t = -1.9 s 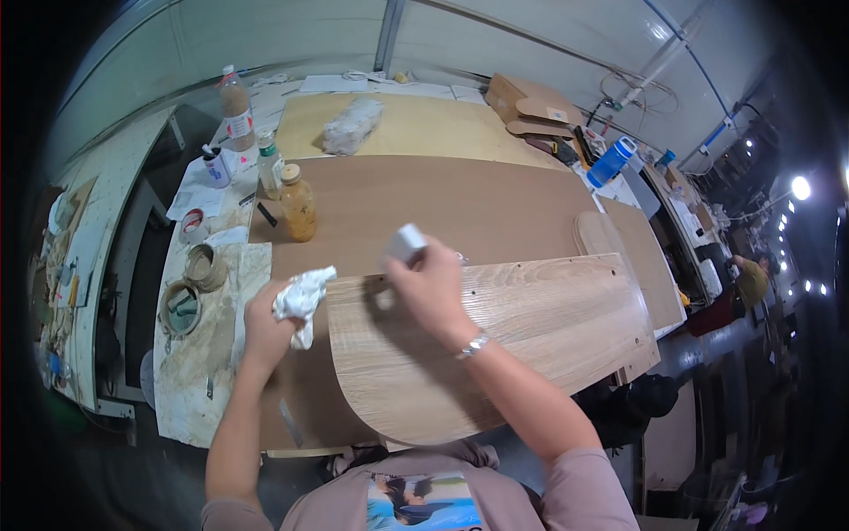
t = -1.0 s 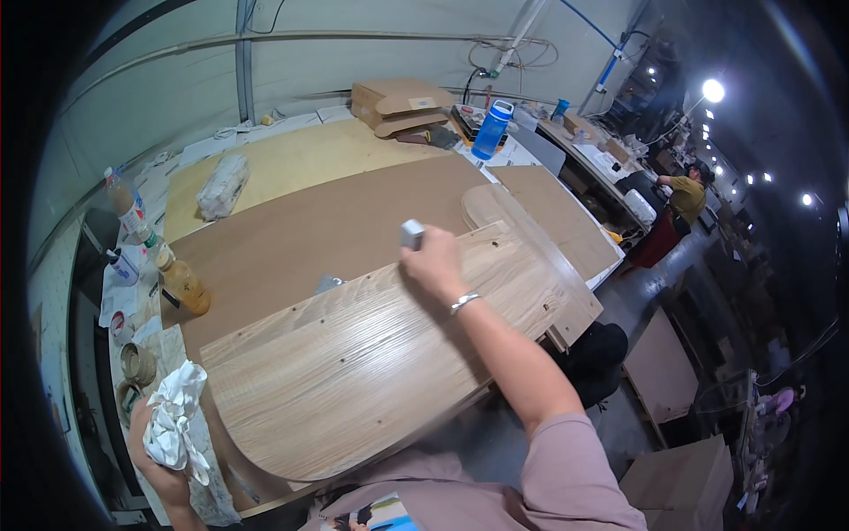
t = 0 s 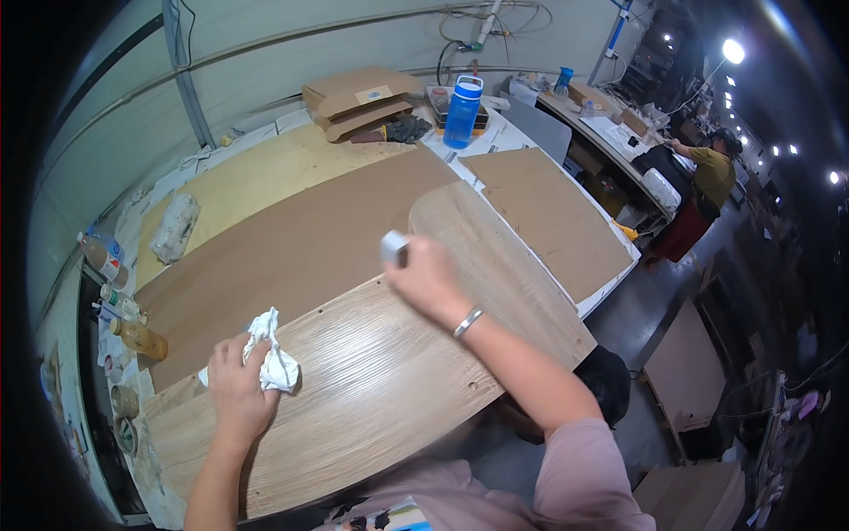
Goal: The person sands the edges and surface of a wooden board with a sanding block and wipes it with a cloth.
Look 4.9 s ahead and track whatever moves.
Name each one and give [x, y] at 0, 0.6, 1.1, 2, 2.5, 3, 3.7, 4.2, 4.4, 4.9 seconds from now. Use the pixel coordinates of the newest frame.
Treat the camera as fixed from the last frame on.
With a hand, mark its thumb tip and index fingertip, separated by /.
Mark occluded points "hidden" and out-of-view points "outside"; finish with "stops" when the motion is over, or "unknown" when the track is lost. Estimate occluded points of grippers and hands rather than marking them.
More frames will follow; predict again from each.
gray sanding block: [395, 248] [436, 231] [437, 247] [467, 391] [426, 429] [440, 404] [441, 405] [449, 236] [445, 243] [455, 258]
crumpled white cloth: [267, 354] [267, 353] [269, 351] [266, 353] [402, 250] [427, 300] [227, 371] stops
left hand: [274, 377]/[265, 346] [275, 375]/[265, 344] [274, 376]/[266, 344] [264, 378]/[263, 342] [395, 265]/[418, 246] [410, 309]/[443, 285] [226, 396]/[223, 368] stops
right hand: [386, 262]/[397, 259] [429, 243]/[433, 237] [428, 256]/[431, 249] [452, 412]/[450, 388] [416, 445]/[410, 417] [428, 421]/[428, 387] [429, 420]/[427, 393] [440, 246]/[443, 235] [438, 255]/[439, 245] [449, 271]/[448, 259]

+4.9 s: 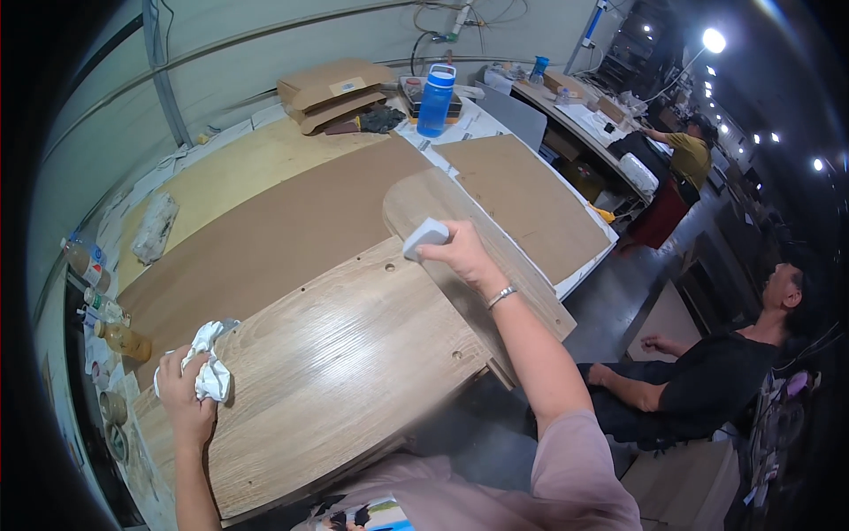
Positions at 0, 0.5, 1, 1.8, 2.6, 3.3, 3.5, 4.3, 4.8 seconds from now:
gray sanding block: [426, 239] [523, 358] [458, 406] [286, 507] [230, 496] [172, 487] [136, 419] [187, 514] [145, 459]
crumpled white cloth: [207, 362] [205, 363] [206, 361] [172, 372] [174, 437] [199, 392] [194, 393] [200, 392] [205, 384]
left hand: [207, 389]/[203, 359] [201, 384]/[199, 356] [200, 382]/[196, 354] [185, 382]/[178, 356] [217, 479]/[198, 451] [171, 488]/[156, 473] [141, 429]/[132, 418] [182, 506]/[168, 491] [147, 460]/[139, 454]
right hand: [420, 251]/[420, 240] [511, 370]/[512, 357] [447, 410]/[458, 392] [282, 502]/[279, 494] [231, 498]/[212, 473] [221, 419]/[193, 384] [219, 422]/[193, 387] [227, 420]/[197, 384] [234, 415]/[201, 381]

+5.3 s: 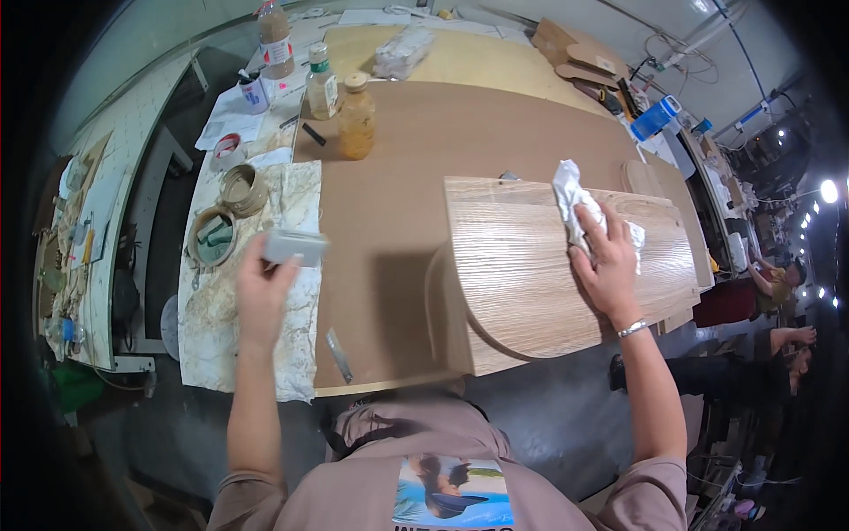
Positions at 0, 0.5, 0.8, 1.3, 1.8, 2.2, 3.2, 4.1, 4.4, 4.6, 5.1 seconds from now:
gray sanding block: [295, 247] [419, 201] [416, 179] [476, 359] [489, 390] [607, 381] [671, 265] [596, 234] [608, 250] stops
crumpled white cloth: [589, 215] [592, 219] [592, 218] [597, 229] [602, 231] [651, 272] [448, 393] [381, 234] [495, 264] [365, 132] [436, 206]
left hand: [293, 258]/[283, 236] [419, 219]/[415, 192] [416, 202]/[409, 175] [470, 370]/[457, 342] [515, 390]/[494, 392] [608, 385]/[615, 372] [433, 384]/[427, 373] [386, 242]/[384, 227] [488, 298]/[504, 287] [352, 116]/[350, 106] [412, 210]/[424, 193]
right hand: [575, 249]/[580, 209] [566, 249]/[575, 209] [565, 247]/[574, 207] [561, 254]/[574, 211] [558, 259]/[567, 216] [635, 353]/[637, 320] [668, 268]/[668, 261] [581, 237]/[598, 205] [588, 253]/[604, 220] stops

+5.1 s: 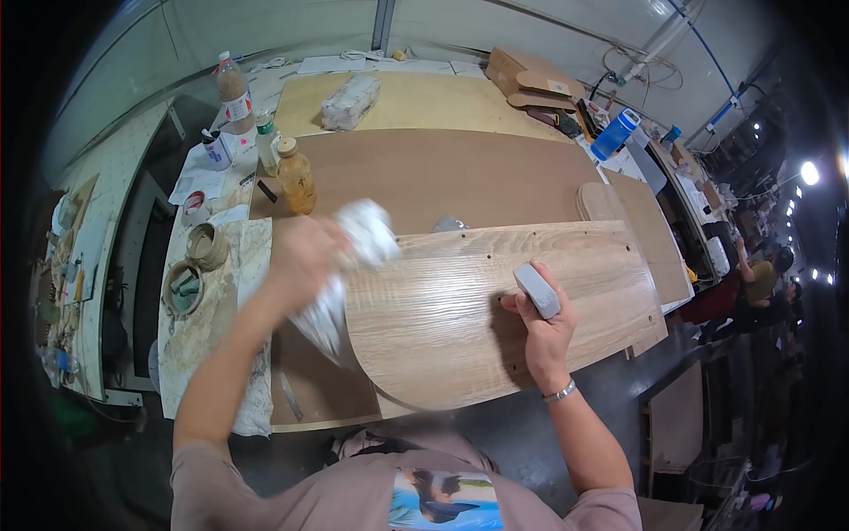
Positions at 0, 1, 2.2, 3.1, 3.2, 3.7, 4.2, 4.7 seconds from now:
gray sanding block: [537, 291] [536, 288] [639, 259] [641, 264] [638, 265] [640, 249] [633, 230] [676, 283]
crumpled white cloth: [348, 265] [405, 272] [668, 341] [568, 335] [605, 352] [548, 415] [581, 394] [627, 393]
wooden board with a rounded corner: [501, 308] [501, 308] [501, 308] [501, 308] [501, 308] [501, 308] [501, 302] [561, 319]
left hand: [336, 268]/[344, 252] [378, 310]/[390, 281] [668, 368]/[676, 356] [548, 377]/[548, 366] [565, 373]/[570, 360] [517, 405]/[516, 398] [560, 375]/[557, 369] [620, 381]/[610, 363]
right hand: [515, 298]/[530, 265] [515, 294]/[531, 261] [640, 264]/[626, 249] [636, 272]/[624, 252] [636, 272]/[623, 252] [637, 253]/[627, 237] [627, 231]/[625, 219] [672, 283]/[670, 281]

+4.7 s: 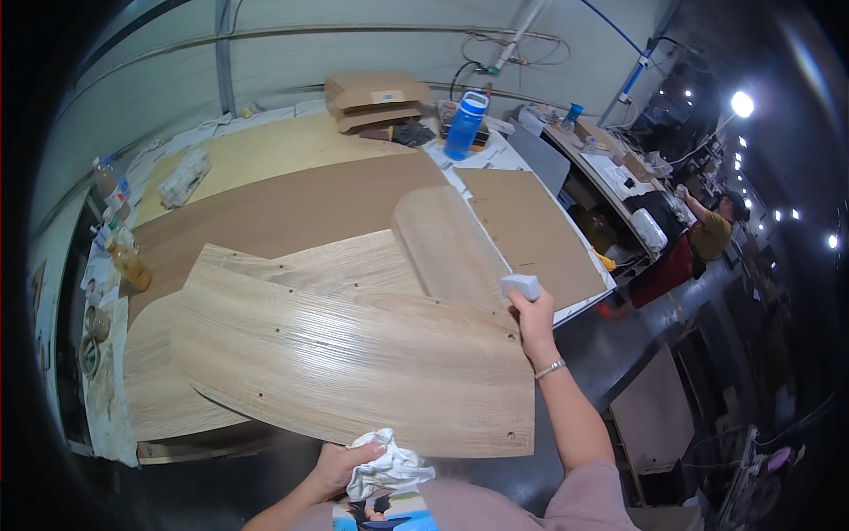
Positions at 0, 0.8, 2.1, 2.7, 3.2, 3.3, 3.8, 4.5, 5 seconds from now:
gray sanding block: [520, 287] [593, 335] [543, 332] [530, 341] [563, 337] [563, 336] [557, 328] [527, 288] [520, 291]
crumpled white cloth: [387, 466] [464, 352] [460, 410] [445, 414] [445, 414] [441, 416] [441, 419] [472, 324] [471, 328]
wooden board with a rounded corner: [348, 364] [476, 297] [456, 297] [452, 291] [447, 299] [445, 299] [450, 299] [464, 280] [464, 280]
left hand: [385, 447]/[382, 421] [467, 330]/[464, 331] [457, 395]/[445, 392] [441, 399]/[431, 400] [440, 401]/[430, 402] [437, 402]/[425, 403] [436, 404]/[420, 400] [463, 330]/[460, 313] [469, 333]/[457, 320]
right hand: [512, 288]/[511, 286] [591, 327]/[590, 326] [536, 330]/[543, 323] [524, 341]/[534, 328] [557, 333]/[558, 328] [557, 332]/[558, 327] [549, 329]/[551, 323] [525, 294]/[523, 283] [519, 296]/[515, 286]

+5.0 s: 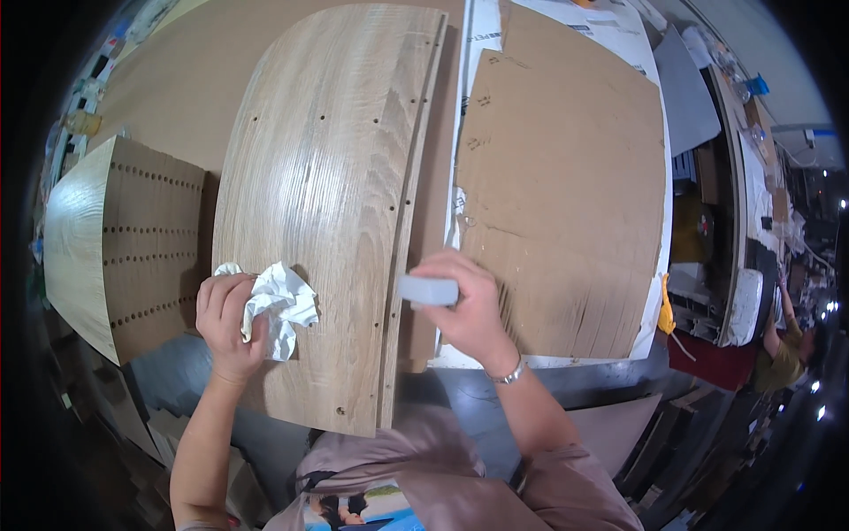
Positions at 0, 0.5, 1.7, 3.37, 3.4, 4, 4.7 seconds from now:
gray sanding block: [428, 289] [436, 274] [422, 393] [541, 385] [543, 380] [457, 194] [467, 44]
crumpled white cloth: [276, 305] [280, 305] [282, 300] [475, 402] [476, 412] [293, 286] [294, 289]
left hand: [265, 313]/[252, 283] [270, 313]/[253, 284] [266, 303]/[256, 279] [442, 362]/[446, 346] [449, 382]/[456, 365] [278, 299]/[270, 270] [284, 303]/[272, 273]
right hand: [421, 296]/[421, 274] [427, 282]/[428, 258] [412, 392]/[417, 369] [525, 387]/[541, 371] [527, 383]/[544, 366] [441, 204]/[451, 185] [454, 48]/[464, 40]

